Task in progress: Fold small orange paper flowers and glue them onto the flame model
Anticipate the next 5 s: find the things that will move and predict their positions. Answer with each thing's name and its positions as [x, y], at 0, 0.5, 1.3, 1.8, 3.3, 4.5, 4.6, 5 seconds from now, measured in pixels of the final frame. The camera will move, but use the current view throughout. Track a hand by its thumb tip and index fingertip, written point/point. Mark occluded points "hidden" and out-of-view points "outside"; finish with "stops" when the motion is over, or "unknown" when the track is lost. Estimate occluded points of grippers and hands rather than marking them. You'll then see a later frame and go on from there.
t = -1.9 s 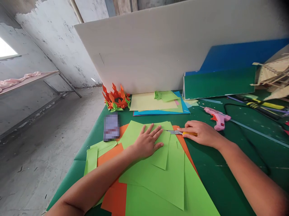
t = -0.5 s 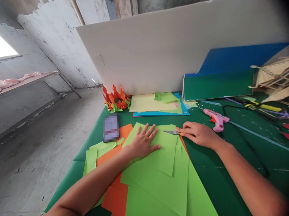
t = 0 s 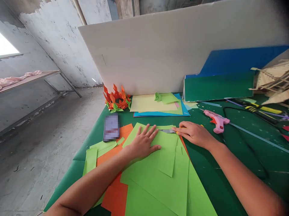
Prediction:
yellow utility knife: [177, 132] [182, 135] [175, 133] [180, 135] [177, 123] [193, 126] stops
right hand: [179, 132]/[171, 129] [183, 135]/[176, 132] [175, 134]/[170, 131] [180, 136]/[174, 133] [177, 124]/[174, 120] [171, 132]/[170, 120] [172, 132]/[172, 118] [174, 133]/[172, 118]

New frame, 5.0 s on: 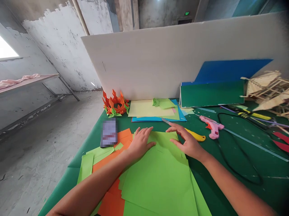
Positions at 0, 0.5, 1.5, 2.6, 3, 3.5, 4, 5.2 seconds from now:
stack of large green sheets: [197, 195] [180, 180] [171, 169] [169, 107] [168, 94] [156, 104] [148, 104] [147, 101]
small light green sheet: [166, 104] [166, 104] [166, 104] [166, 104] [166, 104] [166, 104] [166, 104] [176, 97]
stack of pale yellow and pastel sheets: [148, 109] [148, 109] [148, 109] [148, 109] [148, 109] [148, 109] [158, 113] [160, 105]
left hand: [155, 142]/[154, 129] [150, 137]/[151, 138] [152, 137]/[142, 120] [146, 141]/[143, 131] [158, 118]/[162, 100] [146, 105]/[159, 95] [153, 117]/[155, 107] [141, 111]/[154, 103]
right hand: [172, 138]/[169, 123] [172, 141]/[164, 133] [188, 137]/[173, 130] unknown

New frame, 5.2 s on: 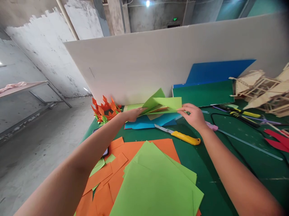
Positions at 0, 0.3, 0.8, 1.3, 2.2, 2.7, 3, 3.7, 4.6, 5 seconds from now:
stack of large green sheets: [138, 108] [139, 108] [141, 109] [144, 110] [138, 111] [137, 111] [141, 110] [141, 114] [139, 117] [139, 117]
stack of green paper squares: [156, 182] [156, 182] [156, 182] [156, 182] [156, 182] [156, 182] [156, 182] [156, 182] [162, 194] [160, 193]
small light green sheet: [167, 104] [165, 104] [162, 105] [184, 79] [159, 106] [151, 111] [151, 111] [151, 111] hidden hidden
stack of pale yellow and pastel sheets: [154, 110] [155, 101] [156, 94] [157, 115] [149, 119] [150, 119] [153, 115] hidden hidden hidden
left hand: [134, 118]/[147, 108] [136, 113]/[143, 103] [136, 112]/[141, 102] [149, 124]/[152, 120] [147, 124]/[146, 121] [145, 124]/[143, 123] [146, 124]/[143, 123] [147, 124]/[149, 122] [154, 185]/[148, 143] [150, 166]/[144, 137]
right hand: [179, 111]/[178, 112] [180, 109]/[180, 110] [184, 106]/[186, 106] [203, 98]/[205, 95] [173, 115]/[169, 115] [169, 133]/[167, 125] [174, 133]/[172, 127] [182, 137]/[178, 132] [156, 177]/[150, 149] [158, 169]/[152, 142]

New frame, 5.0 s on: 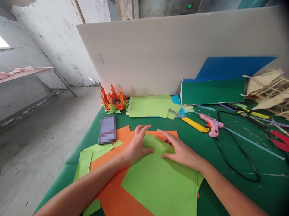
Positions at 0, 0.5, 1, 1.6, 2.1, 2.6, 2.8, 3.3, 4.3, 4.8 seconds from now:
stack of green paper squares: [160, 177] [159, 142] [164, 129] [161, 130] [165, 162] [165, 136] [159, 149] [160, 154] [160, 169] [160, 169]
left hand: [155, 152]/[151, 126] [141, 126]/[137, 121] [144, 130]/[141, 121] [149, 134]/[147, 130] [147, 148]/[150, 138] [153, 135]/[150, 127] [149, 145]/[150, 134] [148, 144]/[152, 138] [152, 145]/[154, 133] [152, 136]/[152, 135]
right hand: [162, 155]/[159, 131] [177, 130]/[179, 119] [187, 127]/[186, 118] [173, 135]/[170, 130] [184, 135]/[172, 123] [174, 131]/[178, 121] [176, 134]/[175, 129] [157, 192]/[146, 168] [152, 176]/[154, 179] [162, 147]/[167, 153]

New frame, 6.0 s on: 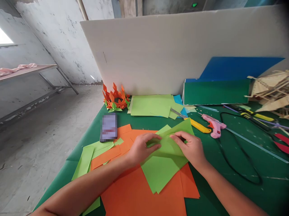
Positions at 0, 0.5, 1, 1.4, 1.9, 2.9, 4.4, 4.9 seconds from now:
green paper square: [172, 139] [172, 123] [178, 127] [179, 127] [179, 127] [169, 134] [161, 129] [160, 127]
left hand: [161, 146]/[161, 139] [156, 134]/[152, 134] [165, 148]/[160, 143] [165, 148]/[160, 143] [164, 147]/[160, 147] [161, 138]/[155, 135] [161, 141]/[156, 123] [161, 144]/[155, 122]
right hand: [172, 136]/[174, 139] [163, 148]/[159, 141] [169, 137]/[169, 128] [171, 135]/[171, 128] [171, 135]/[171, 129] [164, 142]/[163, 133] [161, 149]/[161, 154] [160, 149]/[161, 159]

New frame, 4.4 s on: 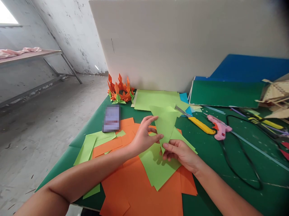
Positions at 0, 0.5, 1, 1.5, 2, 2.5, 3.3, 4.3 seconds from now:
green paper square: [165, 124] [165, 123] [164, 122] [164, 121] [164, 120] [163, 118] [168, 131] [168, 131]
left hand: [164, 136]/[161, 118] [164, 140]/[159, 117] [163, 141]/[159, 117] [164, 142]/[160, 116] [164, 142]/[160, 115] [163, 138]/[158, 112] [163, 157]/[162, 131] [155, 159]/[162, 142]
right hand: [163, 144]/[162, 149] [162, 144]/[162, 154] [162, 145]/[161, 153] [161, 148]/[161, 155] [161, 148]/[162, 157] [157, 156]/[161, 161] [166, 146]/[157, 139] [167, 146]/[158, 138]

